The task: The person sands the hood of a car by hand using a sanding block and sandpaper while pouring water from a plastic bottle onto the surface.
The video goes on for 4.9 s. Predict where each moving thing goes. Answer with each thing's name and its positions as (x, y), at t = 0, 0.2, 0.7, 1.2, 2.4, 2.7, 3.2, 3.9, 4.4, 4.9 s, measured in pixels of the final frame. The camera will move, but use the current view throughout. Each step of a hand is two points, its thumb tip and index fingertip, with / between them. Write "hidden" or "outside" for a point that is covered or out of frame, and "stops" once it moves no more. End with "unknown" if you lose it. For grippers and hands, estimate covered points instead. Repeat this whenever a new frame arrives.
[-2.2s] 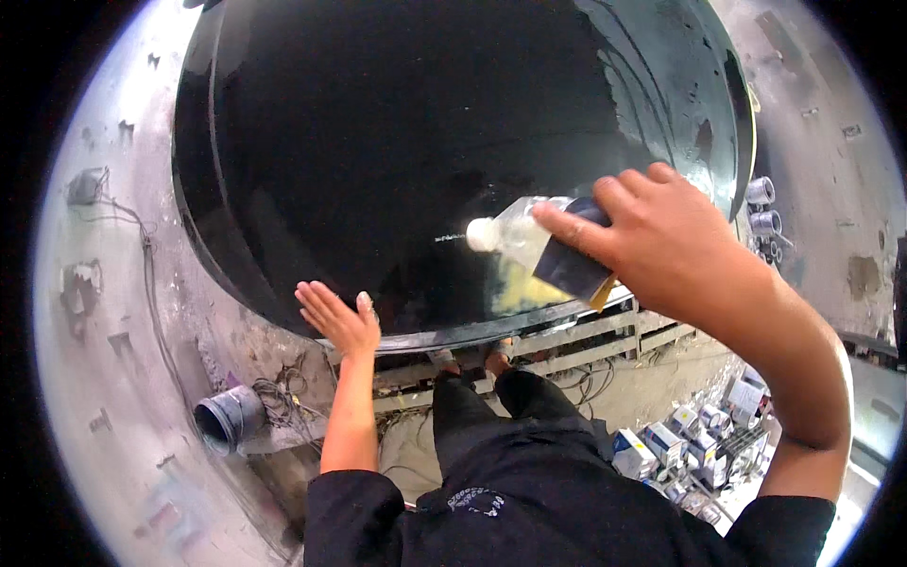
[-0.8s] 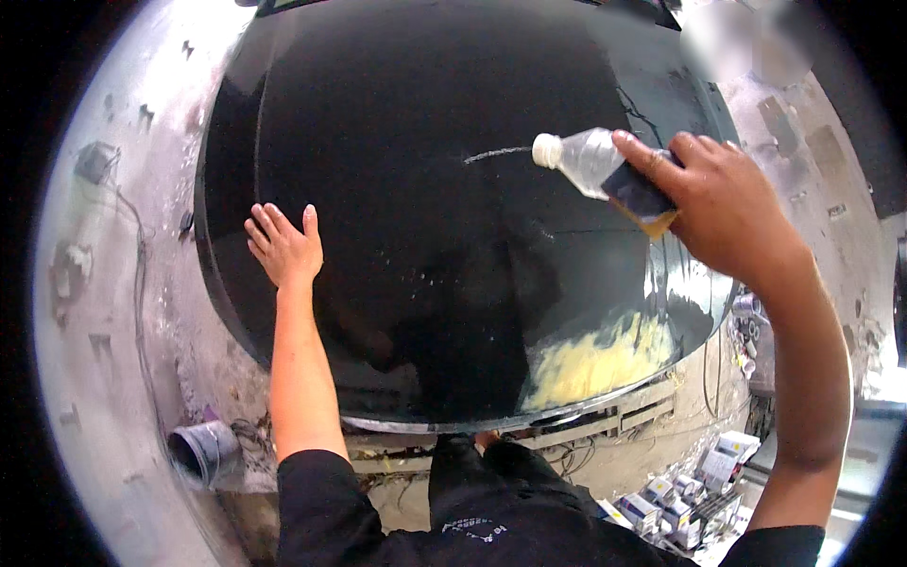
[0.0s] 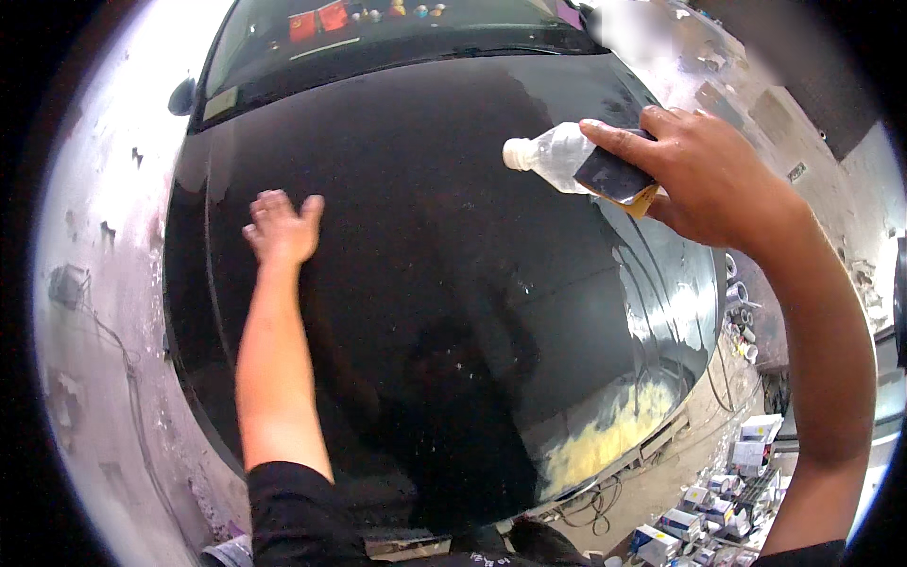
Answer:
clear plastic bottle: (578, 159) (576, 137) (628, 194) (689, 258) (697, 385) (707, 379) (726, 408) (588, 508) outside outside
sanding block with black sandpaper: (618, 177) (616, 159) (661, 225) (710, 293) (712, 405) (721, 401) (736, 427) (616, 508) outside outside
white bottle cap: (517, 155) (520, 135) (580, 188) (652, 247) (667, 381) (680, 372) (704, 397) (560, 481) outside outside
left hand: (323, 202)/(283, 192) (325, 156)/(294, 144) (567, 275)/(559, 223) (487, 209)/(461, 170) (562, 419)/(539, 378) (567, 383)/(539, 339) (618, 434)/(625, 391) (500, 531)/(462, 510) outside outside
right hand: (649, 184)/(597, 126) (648, 161)/(593, 109) (694, 204)/(633, 170) (739, 272)/(700, 243) (729, 401)/(709, 374) (740, 399)/(722, 369) (747, 433)/(739, 400) (602, 537)/(613, 482) outside outside

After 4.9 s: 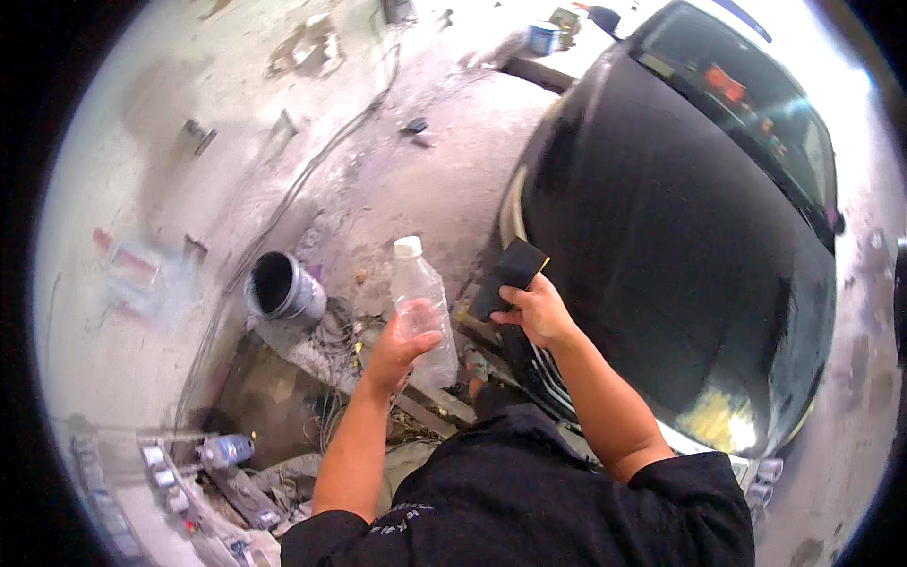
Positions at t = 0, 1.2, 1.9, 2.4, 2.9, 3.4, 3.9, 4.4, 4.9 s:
clear plastic bottle: (422, 315) (325, 222) (307, 254) (274, 268) (302, 296) hidden hidden hidden hidden
sanding block with black sandpaper: (514, 271) (349, 204) (310, 202) (407, 241) (466, 304) (459, 326) (442, 330) (442, 340) (446, 339)
white bottle cap: (408, 248) (352, 207) (381, 239) (399, 258) (460, 316) hidden hidden hidden hidden
left hand: (435, 336)/(430, 302) (321, 242)/(311, 216) (301, 267)/(302, 242) (286, 263)/(270, 269) (311, 298)/(302, 298) (314, 313)/(309, 311) (310, 316)/(305, 314) stops
right hand: (503, 288)/(499, 271) (340, 197)/(366, 213) (305, 222)/(307, 209) (391, 263)/(405, 258) (456, 316)/(466, 315) (448, 334)/(462, 336) (427, 335)/(443, 341) (427, 344)/(443, 351) (431, 345)/(446, 350)

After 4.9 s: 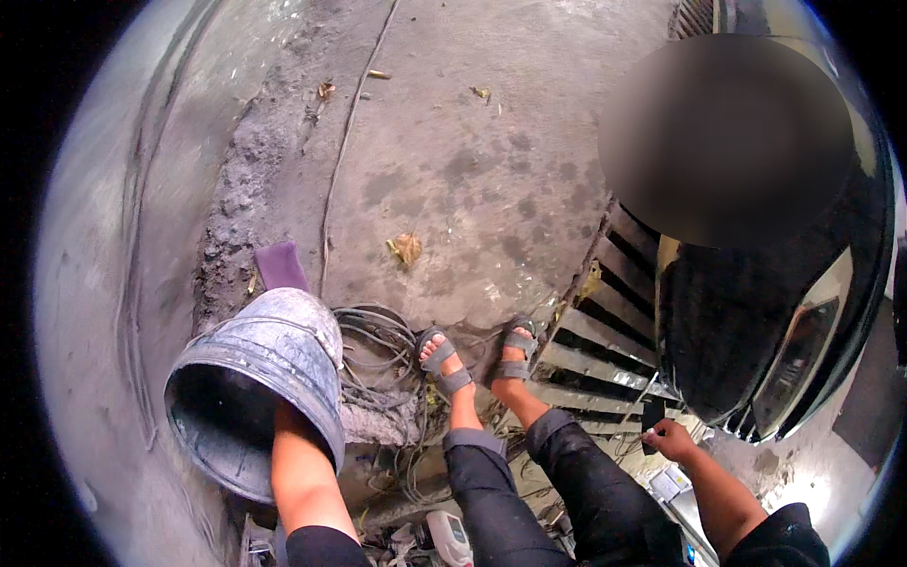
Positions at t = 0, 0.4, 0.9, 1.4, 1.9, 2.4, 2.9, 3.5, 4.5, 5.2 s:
clear plastic bottle: hidden hidden hidden (218, 440) outside (783, 528) (777, 522) (769, 521) (785, 503) (794, 488)
sanding block with black sandpaper: (653, 418) (657, 422) (660, 400) (689, 404) (818, 510) hidden (814, 527) (792, 537) (783, 505) (796, 473)
white bottle cap: hidden hidden hidden (673, 424) (788, 538) (793, 543) (796, 545) (785, 543) (801, 488) (808, 473)
left hand: (305, 365)/(285, 356) (307, 370)/(287, 362) (295, 365)/(271, 356) (235, 439)/(208, 438) outside (761, 544)/(801, 512) (764, 538)/(788, 508) (760, 530)/(781, 508) (780, 513)/(785, 498) (792, 498)/(795, 478)
right hand: (644, 439)/(656, 435) (651, 436)/(660, 434) (653, 420)/(661, 418) (669, 430)/(679, 421) (791, 556)/(780, 527) (806, 566)/(809, 554) (792, 552)/(794, 544) (787, 545)/(778, 547) (781, 511)/(783, 504) (793, 476)/(791, 478)

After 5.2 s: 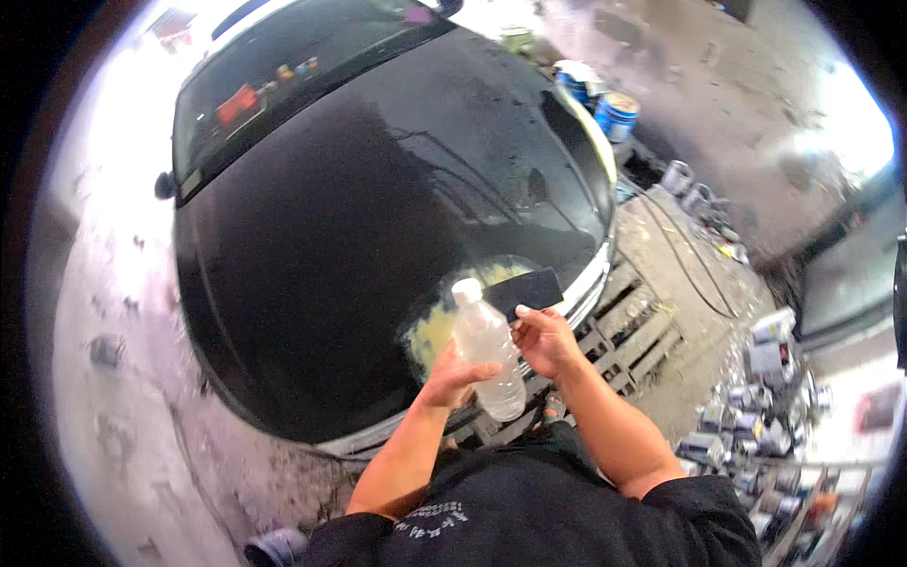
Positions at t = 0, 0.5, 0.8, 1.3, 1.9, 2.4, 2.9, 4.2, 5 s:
clear plastic bottle: (488, 352) (475, 341) (461, 334) (464, 324) (487, 274) (467, 141) (460, 145) (444, 112) (443, 116)
sanding block with black sandpaper: (524, 292) (484, 292) (470, 306) (465, 292) (434, 273) (362, 286) (361, 259) (344, 203) (304, 184)
white bottle cap: (466, 292) (417, 297) (405, 293) (392, 286) (433, 231) (413, 160) (412, 163) (400, 125) (398, 120)
left hand: (497, 369)/(497, 323) (480, 350)/(468, 314) (459, 339)/(451, 306) (453, 326)/(442, 300) (442, 265)/(457, 259) (368, 293)/(359, 286) (385, 246)/(350, 240) (363, 206)/(340, 191) (321, 178)/(298, 175)
right hand: (519, 310)/(528, 313) (508, 279)/(517, 279) (481, 286)/(482, 292) (482, 282)/(495, 289) (507, 291)/(470, 254) (459, 150)/(452, 149) (456, 149)/(451, 150) (441, 111)/(435, 119) (433, 119)/(432, 123)

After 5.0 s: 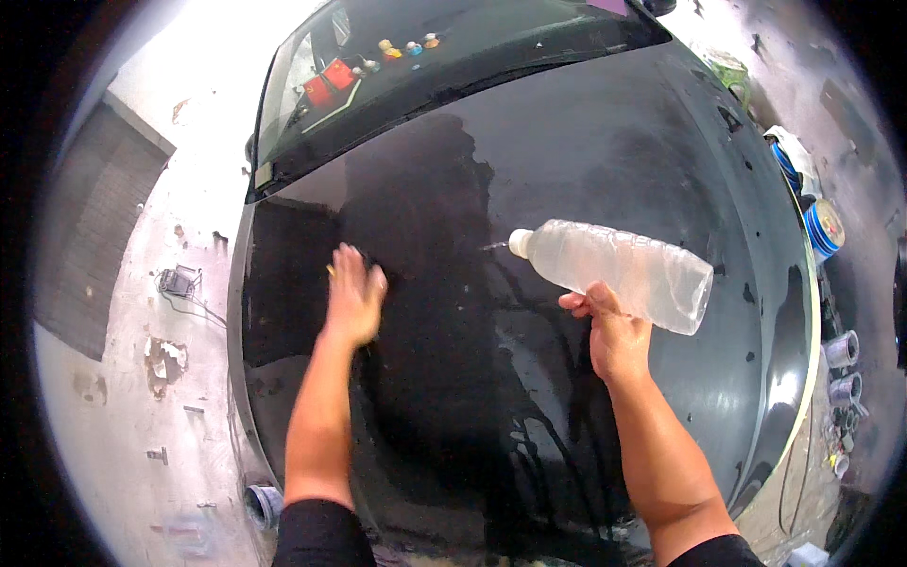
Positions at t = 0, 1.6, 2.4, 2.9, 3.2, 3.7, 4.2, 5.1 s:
clear plastic bottle: (618, 272) (638, 289) (628, 290) (630, 290) (630, 287) (627, 287) (640, 280) (627, 280)
sanding block with black sandpaper: (354, 276) (498, 134) (385, 148) (347, 189) (500, 126) (336, 191) (530, 176) (468, 172)
white bottle cap: (520, 242) (563, 211) (567, 199) (565, 204) (558, 207) (553, 212) (571, 204) (557, 206)
left hand: (381, 275)/(354, 250) (518, 144)/(504, 119) (408, 142)/(391, 133) (357, 176)/(336, 175) (513, 124)/(491, 106) (342, 179)/(327, 185) (546, 201)/(540, 157) (488, 188)/(473, 151)
right hand: (592, 282)/(591, 267) (598, 289)/(639, 255) (562, 301)/(639, 255) (567, 302)/(632, 253) (585, 296)/(635, 257) (581, 301)/(626, 257) (596, 286)/(648, 252) (582, 281)/(628, 245)

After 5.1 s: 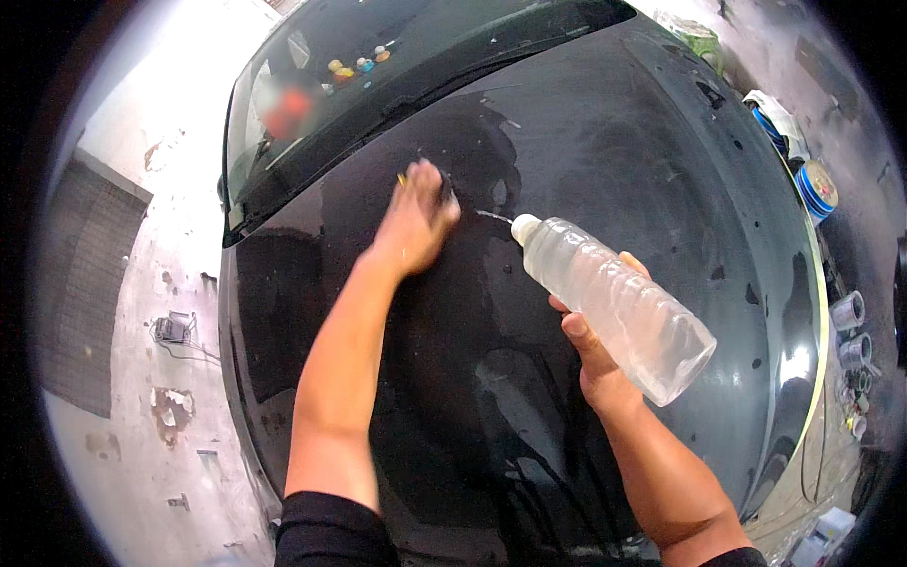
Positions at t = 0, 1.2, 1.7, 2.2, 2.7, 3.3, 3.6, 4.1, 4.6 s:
sanding block with black sandpaper: (428, 191) (455, 336) (447, 253) (448, 162) (302, 231) (381, 200) (323, 232) (275, 318) (298, 306)
white bottle cap: (526, 228) (516, 243) (512, 245) (518, 242) (509, 250) (520, 242) (505, 255) (494, 274) (485, 275)
left hand: (453, 207)/(431, 167) (472, 372)/(476, 306) (472, 280)/(460, 227) (475, 170)/(446, 146) (303, 213)/(294, 221) (398, 214)/(378, 186) (343, 222)/(332, 216) (289, 305)/(285, 308) (319, 293)/(296, 279)
right hand: (562, 318)/(614, 260) (578, 309)/(613, 257) (581, 314)/(615, 256) (582, 320)/(622, 257) (572, 336)/(624, 265) (576, 333)/(633, 257) (573, 339)/(620, 264) (587, 332)/(594, 291) (578, 322)/(585, 286)

